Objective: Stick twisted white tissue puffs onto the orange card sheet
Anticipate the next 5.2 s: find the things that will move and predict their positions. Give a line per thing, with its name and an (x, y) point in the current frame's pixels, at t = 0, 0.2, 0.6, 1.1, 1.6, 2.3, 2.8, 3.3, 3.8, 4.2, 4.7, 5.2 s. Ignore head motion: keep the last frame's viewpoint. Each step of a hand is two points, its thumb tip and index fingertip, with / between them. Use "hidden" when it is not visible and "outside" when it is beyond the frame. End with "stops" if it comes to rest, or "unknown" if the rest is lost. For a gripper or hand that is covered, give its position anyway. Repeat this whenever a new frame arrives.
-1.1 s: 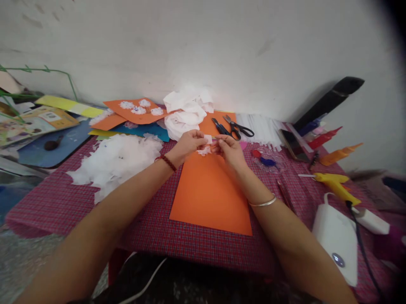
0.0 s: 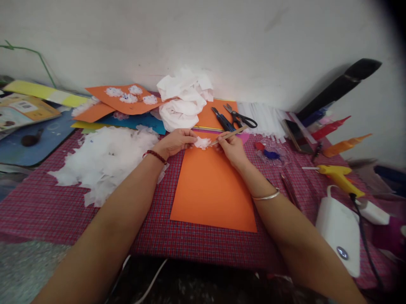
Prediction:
thin wooden stick: (228, 136) (228, 136) (228, 136) (228, 137) (219, 145) (233, 135) (232, 135) (233, 136) (232, 136) (230, 138) (224, 147) (224, 144)
small white tissue square: (200, 142) (200, 142) (207, 148) (207, 145) hidden hidden hidden hidden hidden hidden hidden hidden
small white tissue square: hidden hidden hidden hidden hidden hidden hidden hidden hidden (163, 163) (208, 149) (197, 137)
left hand: (197, 141)/(196, 140) (197, 142)/(196, 140) (207, 148)/(206, 150) (208, 145)/(204, 148) (197, 137)/(198, 139) (173, 71)/(187, 84) (146, 190)/(150, 189) (142, 176)/(145, 178) (151, 187)/(149, 193) (159, 162)/(157, 164) (210, 144)/(206, 145) (195, 137)/(191, 135)
right hand: (216, 135)/(219, 139) (215, 135)/(217, 139) (215, 135)/(217, 138) (216, 135)/(219, 140) (210, 146)/(206, 148) (222, 133)/(224, 137) (220, 133)/(221, 138) (221, 133)/(221, 139) (218, 133)/(220, 139) (219, 133)/(217, 136) (208, 143)/(212, 141) (217, 137)/(216, 145)

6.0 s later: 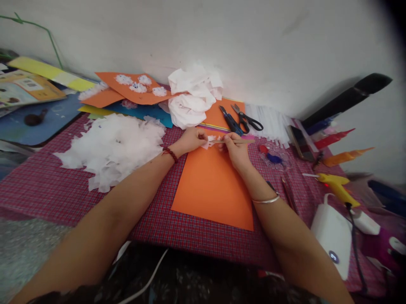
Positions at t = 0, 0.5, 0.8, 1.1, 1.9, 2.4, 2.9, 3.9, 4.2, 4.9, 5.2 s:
thin wooden stick: (233, 142) (227, 146) (213, 148) (217, 149) (246, 140) (250, 139) (237, 143) (234, 141) (235, 141) (233, 143) (230, 147)
small white tissue square: (208, 143) (210, 142) (211, 140) (215, 139) (220, 139) (223, 130) (197, 143) (211, 145) (211, 141) stops
left hand: (204, 143)/(207, 144) (206, 142)/(207, 144) (203, 137)/(204, 140) (201, 137)/(204, 139) (200, 133)/(201, 135) (220, 129)/(220, 131) (199, 134)/(200, 135) (209, 149)/(208, 149) (209, 144)/(206, 145) (207, 141)/(208, 142) (206, 141)/(207, 140)
right hand: (225, 134)/(225, 141) (217, 140)/(218, 148) (210, 149)/(211, 151) (212, 147)/(214, 152) (239, 132)/(236, 139) (245, 128)/(240, 137) (226, 133)/(227, 143) (225, 133)/(224, 141) (228, 132)/(226, 141) (224, 135)/(225, 144) (218, 141)/(218, 147)

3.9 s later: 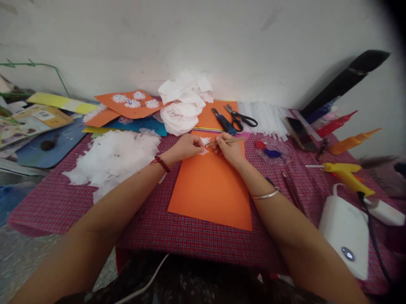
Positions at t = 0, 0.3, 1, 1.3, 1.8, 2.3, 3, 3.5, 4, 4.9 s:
thin wooden stick: (226, 142) (227, 141) (225, 144) (223, 147) (235, 139) (230, 142) (231, 142) (230, 141) (223, 146) (228, 133)
small white tissue square: hidden hidden hidden hidden hidden hidden (163, 168) (164, 170) (206, 147) (200, 136)
left hand: (203, 152)/(202, 153) (203, 147)/(201, 148) (201, 145)/(202, 146) (199, 145)/(200, 144) (197, 135)/(197, 140) (160, 160)/(161, 161) (156, 182)/(158, 183) (160, 172)/(158, 176) (205, 145)/(202, 149) (200, 135)/(196, 135)
right hand: (215, 135)/(217, 143) (218, 134)/(219, 142) (214, 137)/(218, 146) (210, 144)/(212, 149) (227, 129)/(224, 139) (220, 132)/(219, 141) (219, 136)/(218, 142) (220, 131)/(218, 141) (207, 146)/(213, 144) (213, 135)/(217, 140)

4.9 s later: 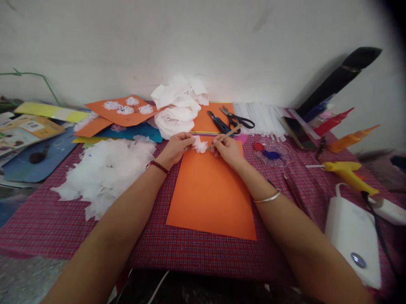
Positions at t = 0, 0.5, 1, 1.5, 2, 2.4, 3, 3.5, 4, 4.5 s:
thin wooden stick: (225, 136) (229, 135) (224, 136) (231, 136) (225, 139) (221, 144) (237, 136) (231, 138) (231, 138) (229, 141)
small white tissue square: (197, 141) (197, 143) (198, 144) (205, 148) (205, 149) hidden hidden hidden hidden hidden
small white tissue square: hidden hidden hidden hidden hidden hidden hidden hidden (157, 177) (169, 150)
left hand: (197, 140)/(192, 140) (198, 141)/(193, 140) (197, 142)/(194, 142) (203, 149)/(204, 152) (206, 147)/(203, 152) (195, 135)/(194, 144) (195, 140)/(195, 145) (169, 161)/(167, 163) (150, 179)/(150, 185) (174, 158)/(170, 154)
right hand: (210, 138)/(214, 143) (215, 136)/(217, 140) (211, 138)/(213, 141) (221, 133)/(222, 139) (212, 140)/(215, 145) (211, 145)/(209, 150) (224, 132)/(223, 141) (218, 136)/(218, 144) (216, 137)/(218, 144) (215, 138)/(219, 144)

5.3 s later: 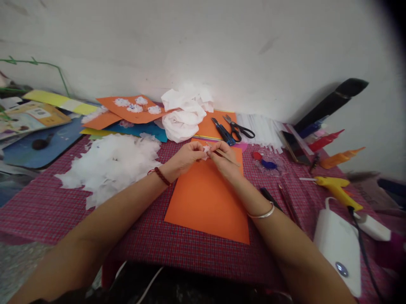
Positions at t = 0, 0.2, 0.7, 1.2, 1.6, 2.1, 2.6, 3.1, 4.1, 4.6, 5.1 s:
thin wooden stick: (222, 155) (225, 156) (225, 157) (226, 145) (226, 147) (225, 147) (224, 149) (217, 156) (232, 145) (233, 145) (230, 147)
small white tissue square: (206, 151) (206, 152) (206, 153) (187, 139) (192, 146) (202, 157) (204, 154) (203, 150) hidden hidden hidden
small white tissue square: hidden hidden hidden hidden hidden hidden hidden hidden hidden (159, 171) (183, 150)
left hand: (207, 157)/(202, 154) (205, 149)/(203, 149) (206, 156)/(204, 152) (188, 144)/(184, 139) (193, 149)/(189, 148) (200, 156)/(202, 152) (204, 152)/(201, 152) (197, 151)/(197, 153) (157, 180)/(161, 179) (153, 173)/(152, 177) (181, 151)/(178, 151)
right hand: (207, 152)/(213, 152) (209, 151)/(215, 152) (209, 151)/(214, 152) (216, 144)/(214, 152) (213, 147)/(215, 151) (212, 147)/(213, 150) (211, 147)/(213, 152) (208, 156)/(203, 156) (219, 143)/(219, 150) (217, 143)/(218, 150) (216, 145)/(218, 149)

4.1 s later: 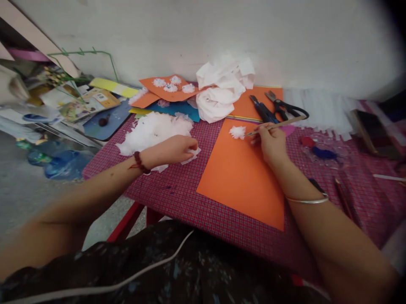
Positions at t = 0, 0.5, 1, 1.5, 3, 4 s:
thin wooden stick: (277, 126) (277, 126) (273, 127) (268, 127) (255, 135) (276, 127)
small white tissue square: hidden (192, 148) (219, 127) (233, 126) (240, 131) hidden
left hand: (191, 155)/(194, 155) (187, 150)/(186, 153) (216, 128)/(214, 127) (234, 125)/(231, 123) (235, 131)/(234, 135) (196, 149)/(199, 149)
right hand: (259, 123)/(257, 131) (257, 123)/(256, 131) (256, 125)/(257, 130) (249, 127)/(249, 134) (246, 136)/(241, 137) (260, 122)/(259, 130)

